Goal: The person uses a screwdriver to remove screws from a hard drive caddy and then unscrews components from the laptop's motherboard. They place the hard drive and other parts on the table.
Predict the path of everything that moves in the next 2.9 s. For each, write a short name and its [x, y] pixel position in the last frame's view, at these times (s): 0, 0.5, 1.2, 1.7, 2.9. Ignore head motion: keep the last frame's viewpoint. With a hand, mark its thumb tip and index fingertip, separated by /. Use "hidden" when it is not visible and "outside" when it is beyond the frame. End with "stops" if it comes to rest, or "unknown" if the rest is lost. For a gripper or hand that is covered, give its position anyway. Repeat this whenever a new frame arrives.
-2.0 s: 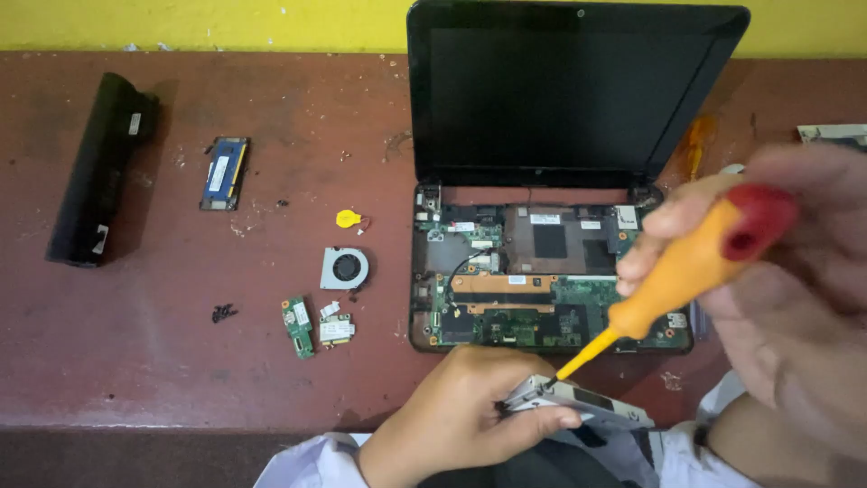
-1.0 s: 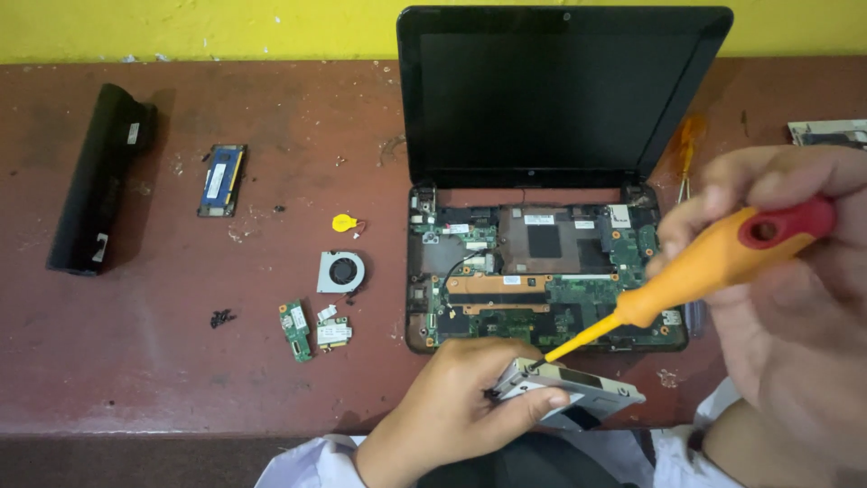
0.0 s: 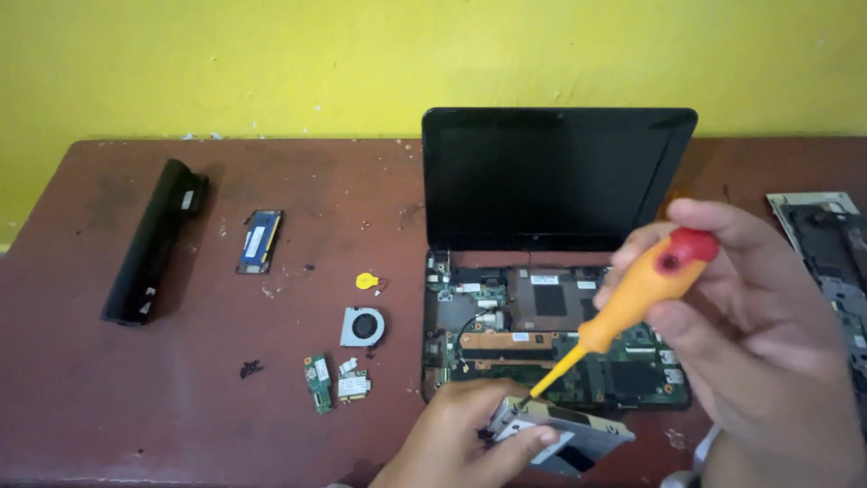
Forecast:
orange and yellow screwdriver with red cap: [620, 312] [635, 321] [644, 326] [648, 330] [611, 420]
left hand: [555, 430]/[545, 420] [564, 434]/[555, 413] [565, 436]/[549, 413] [569, 442]/[552, 426] [570, 455]/[551, 453]
right hand: [661, 310]/[660, 217] [699, 308]/[678, 246] [690, 319]/[705, 242] [709, 311]/[700, 257] [547, 434]/[540, 419]

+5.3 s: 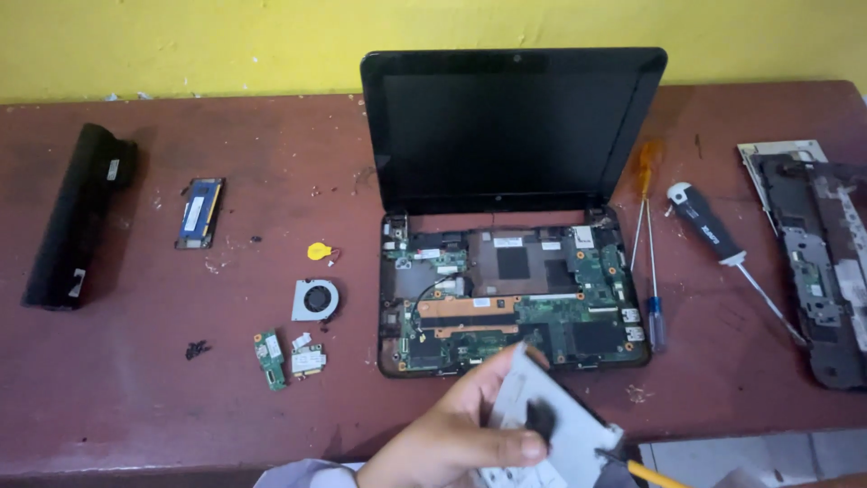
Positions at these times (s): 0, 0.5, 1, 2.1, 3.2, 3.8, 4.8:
orange and yellow screwdriver with red cap: hidden hidden [721, 459] [703, 371] [680, 347] [671, 346] [669, 334]
hard drive in silver metal caddy: [545, 434] [511, 443] [490, 417] [486, 407] [485, 395] stops
left hand: [537, 449]/[553, 377] [524, 427]/[508, 389] [505, 398]/[471, 372] [491, 370]/[462, 355] [491, 361]/[461, 348] [490, 361]/[458, 352] [493, 361]/[476, 321]

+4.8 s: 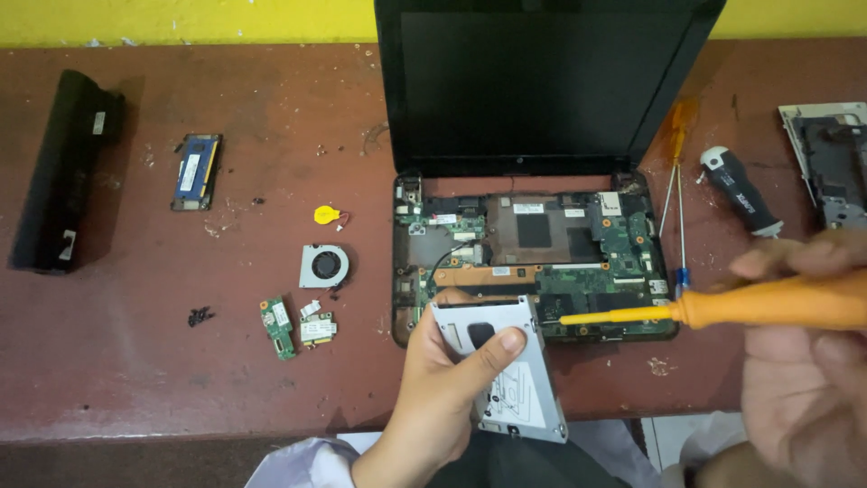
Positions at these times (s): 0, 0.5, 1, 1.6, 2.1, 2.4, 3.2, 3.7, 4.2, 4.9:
orange and yellow screwdriver with red cap: [711, 309] [715, 317] [711, 311] [729, 308] [694, 311] [684, 309] [767, 306] [775, 311] [718, 417] hidden
hard drive in silver metal caddy: [505, 369] [508, 371] [505, 371] [506, 381] [465, 417] [460, 417] [302, 170] [283, 153] [435, 347] [459, 351]
left hand: [515, 334]/[494, 292] [515, 337]/[482, 323] [511, 338]/[475, 324] [510, 345]/[493, 314] [451, 398]/[524, 340] [446, 396]/[514, 347] [296, 122]/[306, 137] [277, 114]/[287, 119] [417, 341]/[438, 305] [487, 396]/[462, 285]
right hand: [835, 341]/[833, 293] [829, 344]/[834, 270] [833, 322]/[803, 274] [858, 406]/[824, 269] [807, 308]/[789, 267] [791, 296]/[767, 257] outside/[847, 279] [864, 326]/[832, 284] [722, 382]/[731, 386] unknown

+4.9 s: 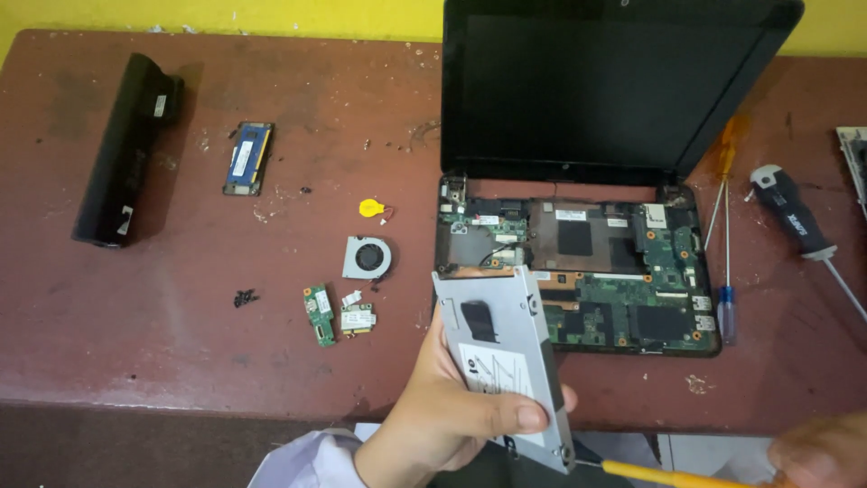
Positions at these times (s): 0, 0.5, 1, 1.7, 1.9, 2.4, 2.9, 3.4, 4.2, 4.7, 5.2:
orange and yellow screwdriver with red cap: hidden hidden [730, 471] [721, 440] [724, 431] [731, 401] [728, 380] [735, 356] [738, 352] [735, 360] [732, 368]
hard drive in silver metal caddy: [504, 366] [505, 363] [500, 349] [493, 344] [494, 344] [487, 344] [487, 337] [491, 328] [503, 319] [491, 324] [485, 333]
left hand: [536, 416]/[506, 298] [545, 412]/[518, 301] [541, 396]/[498, 293] [538, 377]/[485, 293] [542, 377]/[484, 295] [539, 375]/[474, 298] [550, 365]/[503, 302] [555, 350]/[486, 288] [566, 344]/[494, 277] [554, 350]/[488, 287] [547, 359]/[492, 296]

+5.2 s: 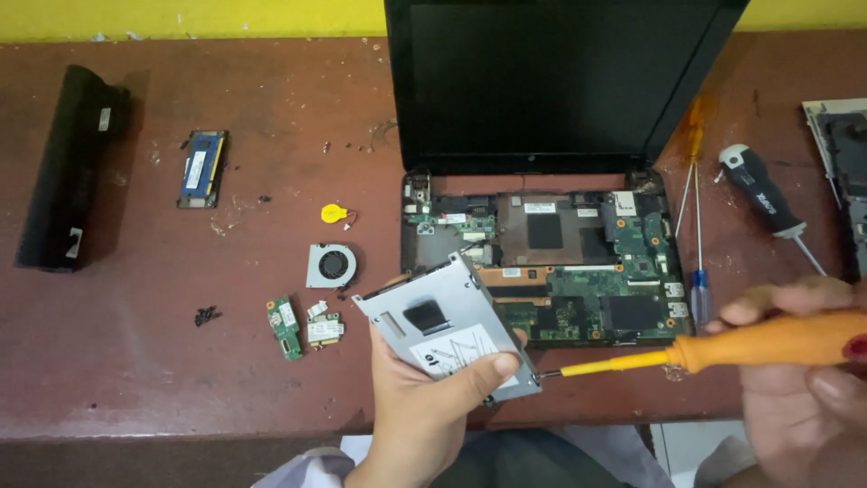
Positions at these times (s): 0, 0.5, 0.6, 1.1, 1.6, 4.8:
orange and yellow screwdriver with red cap: [704, 352] [705, 352] [710, 355] [716, 349] [741, 348] [792, 339]
hard drive in silver metal caddy: [448, 335] [456, 336] [458, 336] [467, 338] [495, 387] [330, 69]
left hand: [511, 358]/[455, 295] [519, 362]/[462, 297] [522, 361]/[468, 299] [533, 366]/[478, 297] [500, 381]/[522, 335] [310, 95]/[329, 80]
right hand: [812, 362]/[787, 291] [821, 362]/[796, 294] [830, 368]/[778, 305] [819, 352]/[785, 311] [852, 347]/[836, 313] [840, 326]/[837, 326]

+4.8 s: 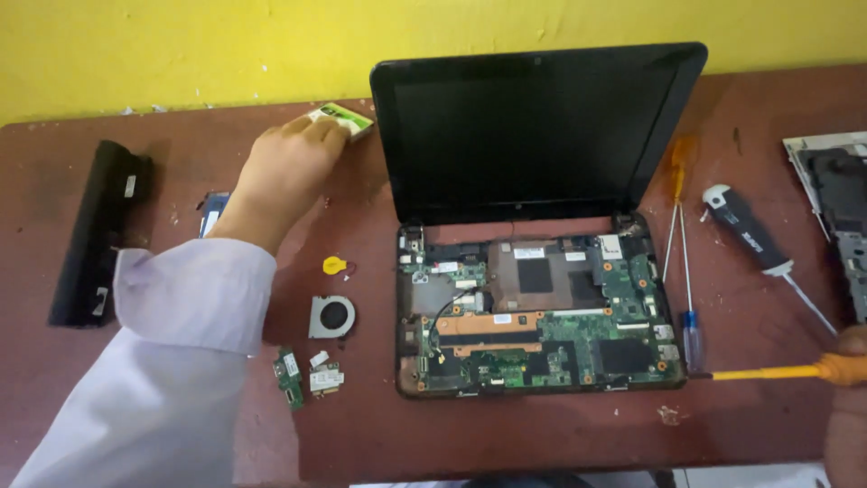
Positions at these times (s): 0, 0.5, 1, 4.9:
hard drive in silver metal caddy: [332, 129] [319, 126] [336, 119] [311, 177]
left hand: [314, 153]/[331, 139] [305, 164]/[333, 120] [366, 144]/[358, 120] [272, 239]/[288, 237]
right hand: [863, 356]/[859, 356] [806, 362]/[819, 367] unknown

